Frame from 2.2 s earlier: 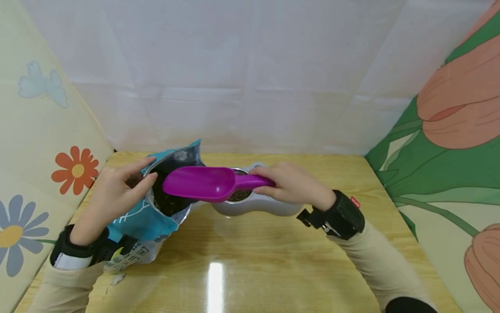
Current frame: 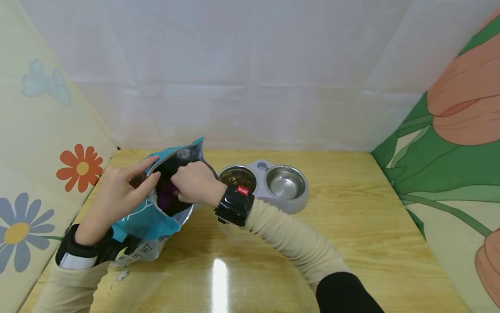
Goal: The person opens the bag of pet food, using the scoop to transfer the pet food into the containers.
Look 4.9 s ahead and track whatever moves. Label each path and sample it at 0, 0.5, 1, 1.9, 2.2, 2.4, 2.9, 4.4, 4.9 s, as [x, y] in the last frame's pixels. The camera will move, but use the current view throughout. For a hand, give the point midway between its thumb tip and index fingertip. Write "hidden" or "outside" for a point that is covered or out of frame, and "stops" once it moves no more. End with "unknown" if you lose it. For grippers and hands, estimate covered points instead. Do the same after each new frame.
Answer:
purple plastic scoop: [168, 193] [167, 198] [170, 192] [184, 182] [194, 180] [199, 182] [202, 181] [249, 175] [292, 175]
right hand: [188, 191] [186, 188] [192, 193] [214, 188] [227, 188] [231, 188] [232, 188] [284, 186] [323, 189]

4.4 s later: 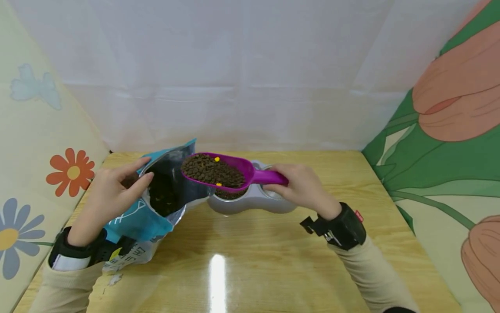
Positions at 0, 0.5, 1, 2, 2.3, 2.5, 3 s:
purple plastic scoop: [242, 175] [285, 174] [308, 179] [303, 183] [300, 182] [299, 179] [296, 174]
right hand: [277, 184] [315, 187] [341, 193] [335, 190] [329, 183] [327, 176] [318, 167]

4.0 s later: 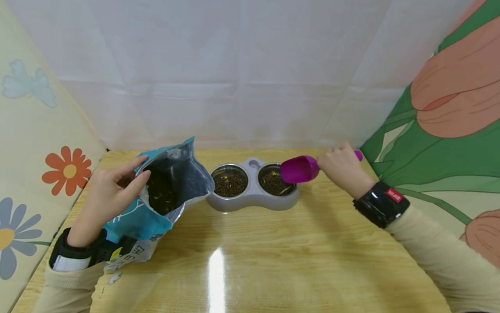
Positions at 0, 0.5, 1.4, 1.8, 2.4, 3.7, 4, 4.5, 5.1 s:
purple plastic scoop: [309, 167] [310, 173] [310, 187] [318, 187] [322, 191] stops
right hand: [339, 165] [344, 179] [335, 204] [338, 207] [339, 214] [329, 204] [307, 196] [267, 184] [221, 187]

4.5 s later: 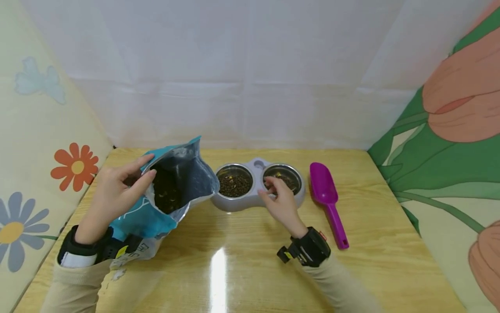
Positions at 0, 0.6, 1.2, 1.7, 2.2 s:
blue and white pet food bag: [160, 199] [160, 199] [161, 198] [167, 194] [170, 190]
left hand: [164, 166] [163, 165] [164, 163] [157, 154] [139, 151]
right hand: [272, 185] [226, 188] [231, 190] [239, 172] [232, 157]

